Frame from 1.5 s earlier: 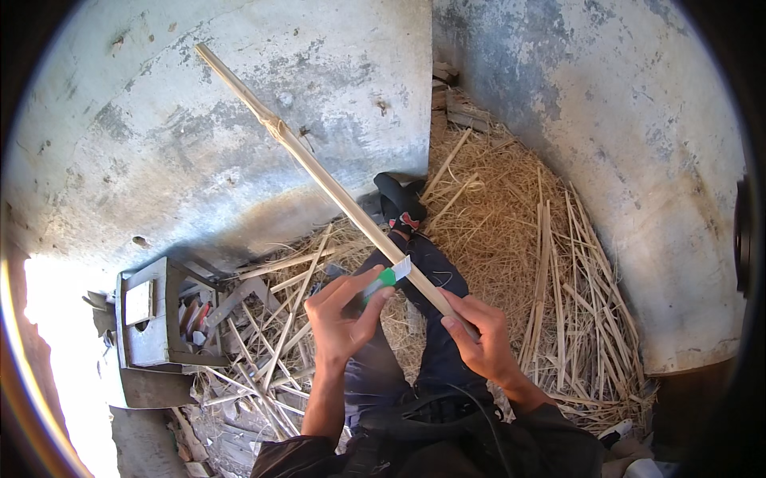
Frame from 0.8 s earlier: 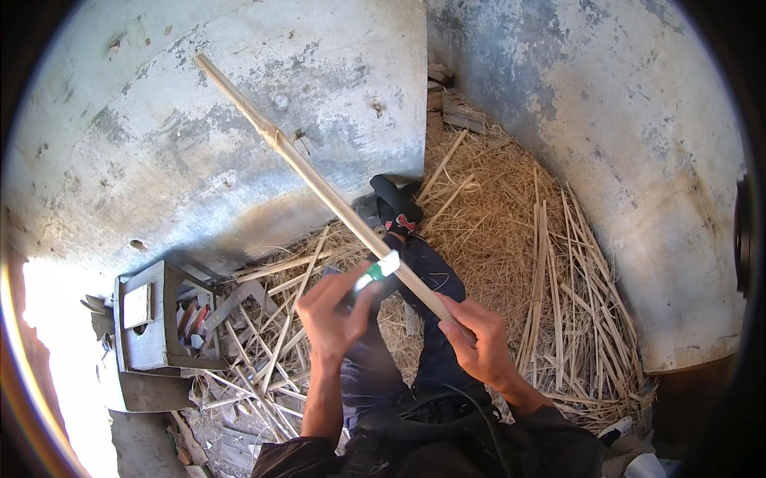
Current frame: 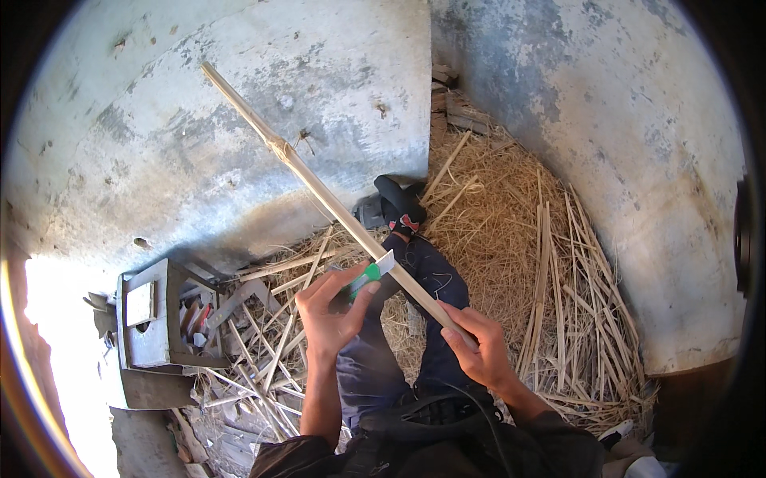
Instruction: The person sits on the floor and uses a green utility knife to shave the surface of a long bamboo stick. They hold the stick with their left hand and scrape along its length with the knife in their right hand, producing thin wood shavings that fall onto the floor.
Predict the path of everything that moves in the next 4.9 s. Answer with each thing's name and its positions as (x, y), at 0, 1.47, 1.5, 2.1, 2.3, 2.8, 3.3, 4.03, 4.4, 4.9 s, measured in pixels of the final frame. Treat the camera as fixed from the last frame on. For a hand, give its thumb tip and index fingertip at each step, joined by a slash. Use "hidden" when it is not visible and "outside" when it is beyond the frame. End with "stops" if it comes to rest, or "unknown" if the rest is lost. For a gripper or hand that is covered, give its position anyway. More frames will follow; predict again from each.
long bamboo stick: (332, 204) (340, 209) (340, 209) (344, 194) (345, 195) (349, 203) (339, 223) (339, 217) (341, 219) (344, 222)
green utility knife: (363, 278) (360, 275) (362, 277) (375, 289) (374, 286) (357, 270) (343, 270) (348, 271) (347, 269) (344, 265)
left hand: (372, 284)/(363, 262) (369, 281)/(359, 261) (373, 283)/(363, 263) (386, 292)/(375, 271) (382, 291)/(373, 269) (365, 273)/(357, 254) (350, 272)/(339, 255) (357, 276)/(345, 256) (357, 274)/(347, 254) (353, 268)/(342, 252)
right hand: (444, 330)/(442, 302) (451, 338)/(443, 319) (451, 337)/(442, 318) (451, 330)/(442, 308) (451, 330)/(444, 306) (455, 335)/(451, 312) (453, 343)/(446, 322) (457, 338)/(451, 314) stops

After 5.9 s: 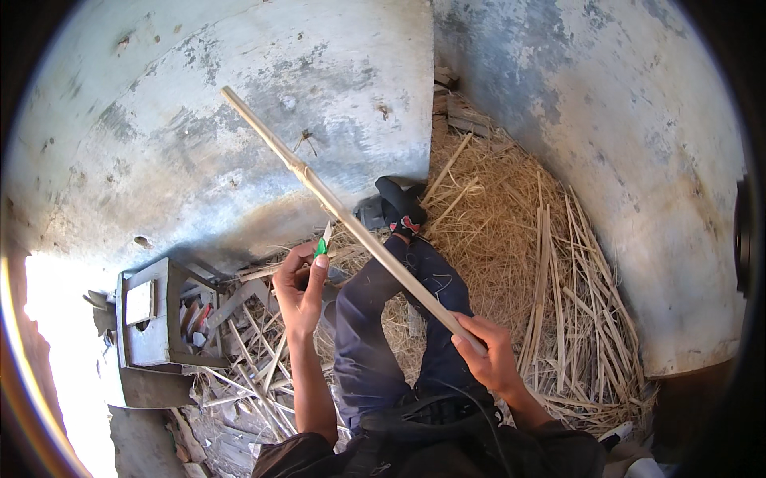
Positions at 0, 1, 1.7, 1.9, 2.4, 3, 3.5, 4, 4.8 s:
long bamboo stick: (349, 221) (327, 205) (330, 184) (330, 183) (310, 215) (328, 183) (328, 205) (328, 189) (334, 192)
green utility knife: (320, 251) (342, 259) (379, 285) (378, 285) (311, 255) (376, 290) (345, 268) (374, 284) (377, 283)
left hand: (321, 254)/(322, 247) (362, 258)/(353, 239) (387, 293)/(370, 277) (387, 292)/(368, 277) (324, 262)/(307, 257) (387, 295)/(370, 283) (349, 276)/(337, 265) (383, 290)/(368, 280) (381, 291)/(368, 280)
right hand: (457, 338)/(453, 314) (447, 336)/(437, 301) (448, 324)/(446, 287) (450, 323)/(447, 286) (449, 341)/(442, 307) (451, 326)/(447, 288) (449, 339)/(445, 304) (448, 333)/(437, 298) (452, 341)/(443, 304)

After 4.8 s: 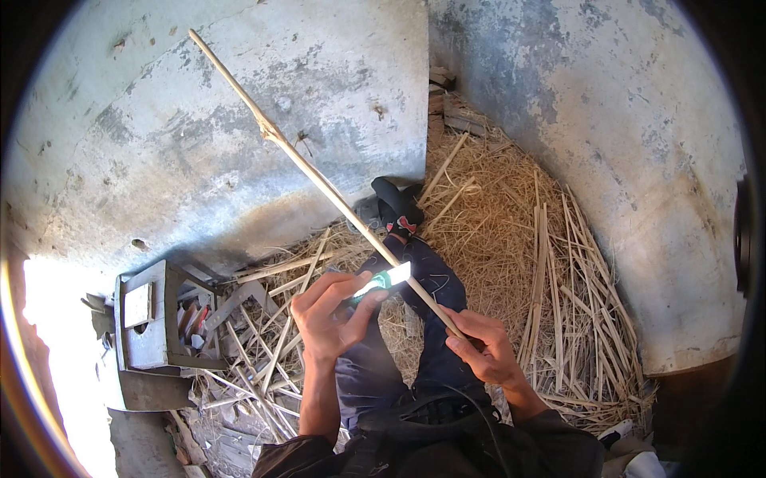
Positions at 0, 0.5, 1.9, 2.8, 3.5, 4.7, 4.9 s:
long bamboo stick: (330, 194) (323, 226) (310, 232) (328, 195) (335, 212) (334, 209) (325, 211)
green utility knife: (373, 284) (295, 244) (280, 244) (371, 293) (344, 276) (313, 258) (322, 255)
left hand: (378, 292)/(364, 281) (300, 248)/(288, 243) (282, 246)/(275, 244) (374, 302)/(361, 292) (351, 281)/(334, 272) (354, 243)/(346, 238) (347, 239)/(343, 238)
right hand: (449, 341)/(439, 305) (448, 357)/(438, 328) (443, 363)/(433, 336) (450, 344)/(445, 309) (452, 352)/(446, 319) (445, 339)/(443, 305) (443, 340)/(438, 308)

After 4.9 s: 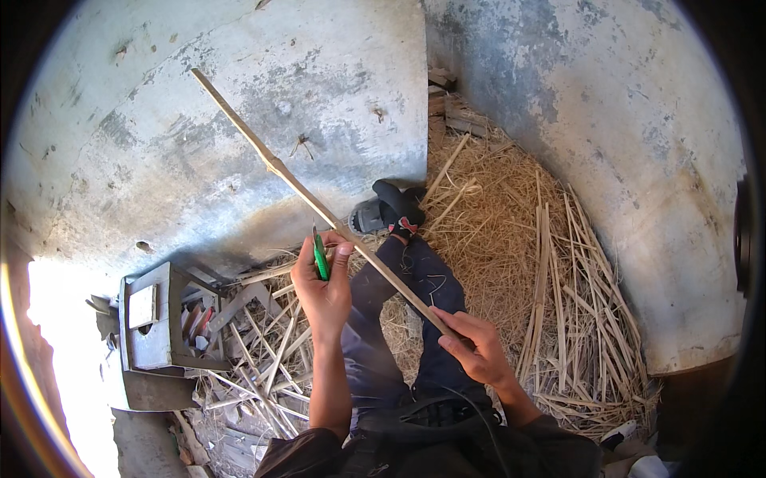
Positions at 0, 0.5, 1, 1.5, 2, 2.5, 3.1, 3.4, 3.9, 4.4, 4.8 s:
long bamboo stick: (323, 213) (388, 193) (303, 178) (419, 121) (451, 112) (391, 112) (459, 156) (459, 159) (443, 163) (460, 212) (461, 181)
green utility knife: (320, 256) (317, 254) (327, 261) (382, 250) (449, 237) (511, 227) (457, 272) (445, 279) (434, 279) (509, 207) (439, 297)
left hand: (344, 240)/(340, 238) (341, 258)/(319, 225) (366, 244)/(362, 233) (397, 252)/(390, 223) (402, 246)/(402, 215) (373, 228)/(384, 201) (405, 291)/(408, 267) (402, 299)/(407, 275) (391, 304)/(394, 281) (397, 333)/(397, 317) (398, 316)/(397, 297)
right hand: (441, 339)/(436, 308) (466, 319)/(446, 302) (423, 305)/(416, 272) (384, 272)/(392, 242) (465, 227)/(461, 215) (520, 224)/(491, 211) (443, 287)/(448, 254) (433, 293)/(438, 260) (425, 293)/(430, 263) (499, 211)/(500, 204) (425, 308)/(434, 285)

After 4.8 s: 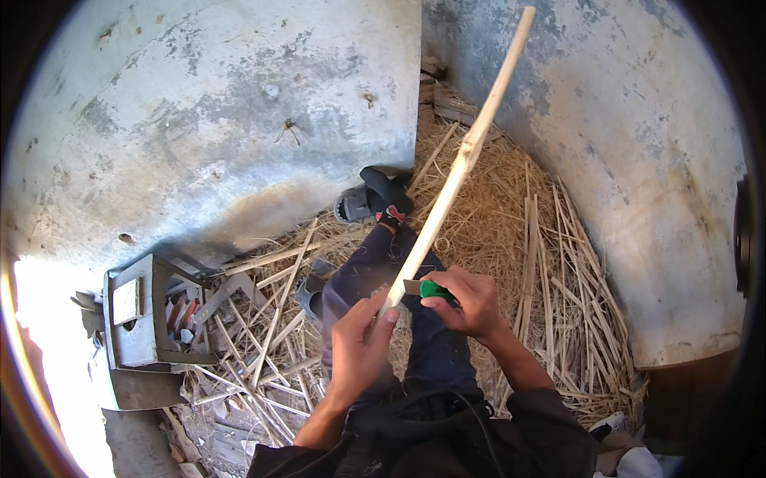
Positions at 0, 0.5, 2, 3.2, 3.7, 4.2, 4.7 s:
long bamboo stick: (460, 171) (454, 172) (449, 205) (452, 194) (437, 230) (450, 199) (454, 190)
green utility knife: (434, 290) (432, 289) (452, 259) (434, 287) (468, 243) (430, 287) (434, 286)
left hand: (392, 311)/(390, 290) (391, 313)/(391, 291) (385, 331)/(385, 318) (389, 324)/(383, 302) (382, 343)/(375, 326) (388, 323)/(380, 306) (392, 318)/(384, 300)
right hand: (421, 302)/(429, 278) (417, 299)/(426, 276) (440, 267)/(437, 256) (417, 295)/(433, 276) (455, 243)/(463, 237) (416, 297)/(426, 276) (417, 295)/(430, 273)

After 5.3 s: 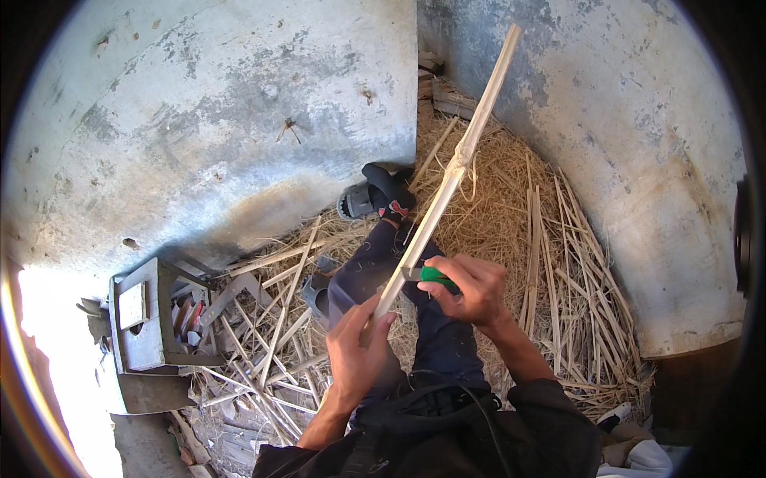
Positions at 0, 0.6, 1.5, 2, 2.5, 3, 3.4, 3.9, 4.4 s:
long bamboo stick: (450, 182) (432, 223) (438, 207) (438, 233) (434, 246) (437, 252) (441, 251) (429, 246) (441, 248)
green utility knife: (436, 276) (468, 233) (484, 225) (483, 223) (473, 240) (487, 236) (499, 229) (482, 225) (501, 219)
left hand: (392, 315)/(379, 297) (385, 334)/(377, 322) (389, 319)/(391, 322) (388, 317)/(381, 314) (382, 321)/(378, 317) (380, 328)/(380, 327) (384, 329)/(384, 330) (378, 320)/(377, 320) (389, 330)/(394, 329)
right hand: (420, 283)/(433, 263) (455, 234)/(458, 229) (459, 224)/(452, 208) (449, 225)/(442, 222) (459, 239)/(468, 240) (466, 243)/(480, 250) (473, 237)/(478, 250) (468, 231)/(474, 227) (481, 233)/(484, 234)

